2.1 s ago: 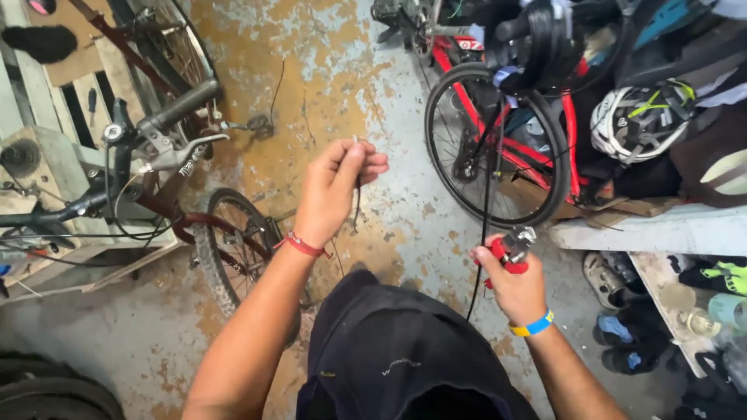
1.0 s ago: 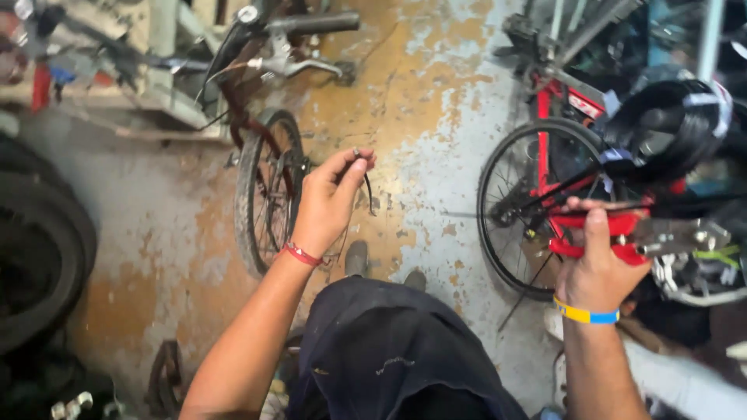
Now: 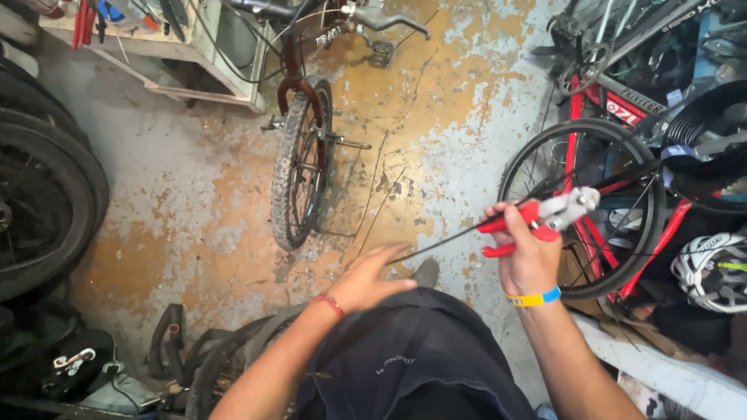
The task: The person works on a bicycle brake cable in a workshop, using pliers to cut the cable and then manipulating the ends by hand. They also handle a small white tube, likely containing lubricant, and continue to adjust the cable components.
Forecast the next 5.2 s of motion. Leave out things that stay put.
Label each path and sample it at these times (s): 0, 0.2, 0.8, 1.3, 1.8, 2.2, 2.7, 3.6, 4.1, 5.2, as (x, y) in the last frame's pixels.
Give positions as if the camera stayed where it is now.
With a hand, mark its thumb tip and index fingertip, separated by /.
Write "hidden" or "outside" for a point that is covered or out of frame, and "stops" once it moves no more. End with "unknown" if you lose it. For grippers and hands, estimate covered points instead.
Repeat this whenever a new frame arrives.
red-handled cable cutters: (540, 218) (527, 214) (537, 204) (422, 274) (441, 245) (456, 223) (473, 197) outside outside outside
short brake cable piece with metal end: hidden hidden hidden hidden (358, 245) (368, 237) (421, 48) outside outside outside
long coiled black cable housing: (706, 146) (717, 145) (727, 135) (727, 133) (727, 133) (727, 133) (727, 133) hidden hidden hidden
left hand: (417, 285)/(408, 245) (384, 270)/(385, 274) (332, 277)/(329, 282) (389, 261)/(404, 248) (395, 284)/(414, 263) (404, 275)/(425, 253) (474, 167)/(486, 151) outside outside outside
right hand: (509, 208)/(517, 206) (498, 199)/(504, 198) (508, 183)/(505, 186) (414, 264)/(414, 251) (405, 263)/(404, 256) (407, 257)/(407, 248) (452, 190)/(459, 202) outside outside outside

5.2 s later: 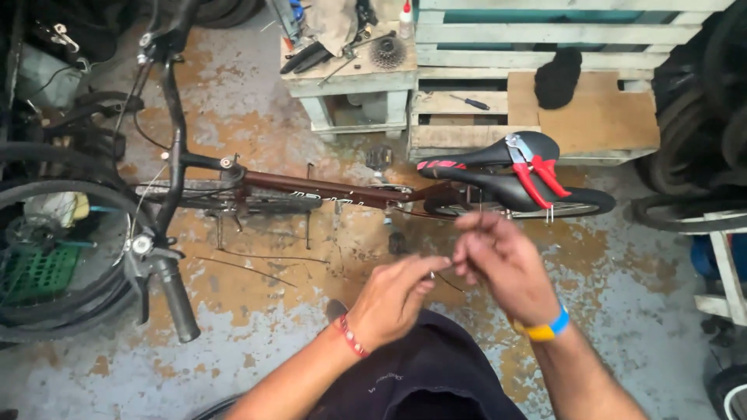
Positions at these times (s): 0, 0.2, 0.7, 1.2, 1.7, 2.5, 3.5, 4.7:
short brake cable piece with metal end: (441, 275) (420, 298) (380, 326) (359, 328) (360, 326) (357, 323) (429, 319) (582, 293)
left hand: (425, 283)/(443, 265) (400, 311)/(415, 290) (335, 342)/(346, 326) (322, 339)/(338, 324) (331, 334)/(339, 318) (333, 325)/(339, 314) (428, 335)/(439, 335) (590, 290)/(573, 295)
right hand: (471, 239)/(460, 222) (462, 276)/(452, 261) (372, 329)/(392, 330) (349, 332)/(363, 333) (348, 334)/(361, 333) (343, 329)/(355, 329) (414, 343)/(417, 348) (579, 299)/(580, 284)

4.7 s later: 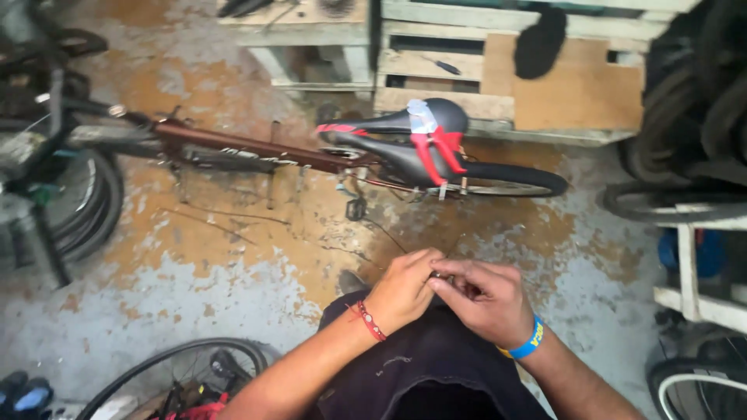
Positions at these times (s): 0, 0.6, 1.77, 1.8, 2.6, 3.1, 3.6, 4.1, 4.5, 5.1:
short brake cable piece with metal end: (439, 275) (373, 308) (381, 280) (380, 280) (391, 292) (393, 291) (386, 293) (380, 292) (389, 289) (383, 294)
left hand: (443, 273)/(440, 276) (380, 292)/(380, 294) (383, 282)/(389, 273) (382, 282)/(388, 272) (367, 297)/(378, 281) (370, 291)/(379, 277) (375, 292)/(378, 279) (378, 294)/(379, 283) (375, 291)/(379, 278) (376, 287)/(377, 275)
right hand: (433, 282)/(434, 267) (369, 310)/(370, 309) (379, 291)/(383, 290) (379, 288)/(384, 290) (370, 300)/(368, 297) (373, 299)/(371, 294) (376, 299)/(374, 294) (380, 299)/(382, 305) (379, 297)/(376, 293) (381, 295)/(378, 299)

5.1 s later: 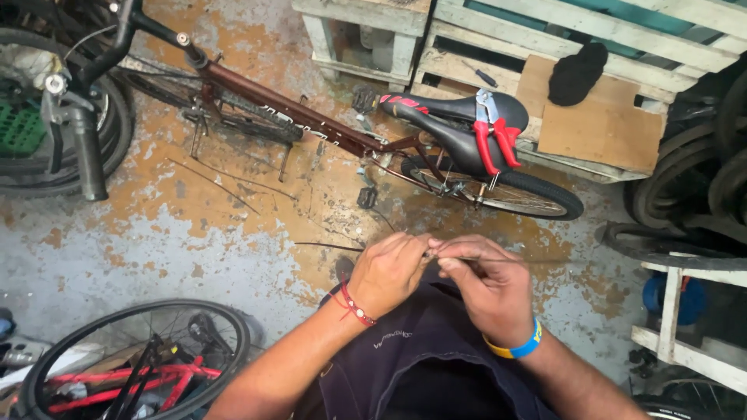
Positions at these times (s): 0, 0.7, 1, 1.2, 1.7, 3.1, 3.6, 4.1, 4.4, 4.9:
short brake cable piece with metal end: (440, 258) (444, 261) (430, 255) (434, 259) (441, 261) (443, 262) (425, 258) (424, 252) (427, 256) (400, 259)
left hand: (431, 252)/(431, 242) (429, 257)/(432, 248) (428, 254)/(431, 247) (426, 255)/(428, 246) (434, 264)/(429, 256) (422, 257)/(426, 246) (423, 257)/(419, 254) (430, 253)/(426, 250) (420, 263)/(417, 253) (401, 258)/(412, 242)
right hand: (444, 257)/(439, 260) (443, 260)/(440, 260) (438, 264)/(437, 263) (439, 258)/(433, 256) (440, 263)/(436, 261) (438, 260)/(430, 258) (430, 255)/(424, 258) (482, 243)/(469, 257) (471, 252)/(463, 255) (435, 260)/(433, 266)

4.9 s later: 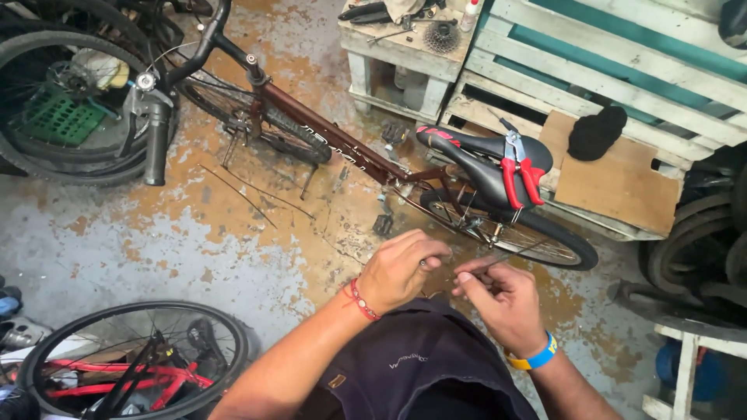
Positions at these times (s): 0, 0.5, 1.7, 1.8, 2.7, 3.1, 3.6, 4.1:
short brake cable piece with metal end: (434, 265) hidden (340, 220) (337, 225) (322, 227) stops
left hand: (436, 263)/(446, 252) (348, 297)/(362, 261) (296, 213)/(310, 195) (290, 219)/(307, 201) (310, 236)/(314, 224) (316, 235)/(317, 223) stops
right hand: (462, 275)/(458, 282) (387, 249)/(380, 255) (349, 245)/(344, 236) (348, 245)/(346, 237) (328, 228)/(332, 228) stops

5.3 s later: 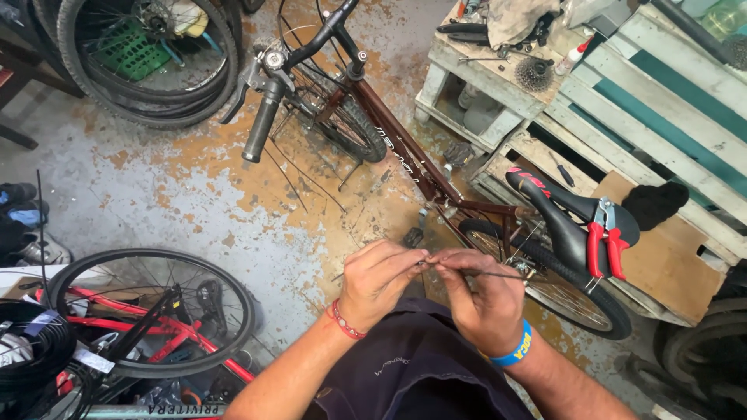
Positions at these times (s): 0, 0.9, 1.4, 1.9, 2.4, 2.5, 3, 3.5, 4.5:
left hand: (422, 268)/(424, 255) (420, 277)/(420, 262) (421, 274)/(419, 261) (416, 268)/(415, 258) (426, 275)/(426, 271) (426, 277)/(427, 272) (416, 275)/(422, 259) stops
right hand: (439, 266)/(450, 269) (433, 273)/(440, 266) (430, 271)/(436, 264) (424, 270)/(428, 268) (433, 257)/(428, 252) (437, 258)/(430, 255) (440, 261)/(439, 260) (430, 266)/(434, 259) (427, 265)/(432, 259)

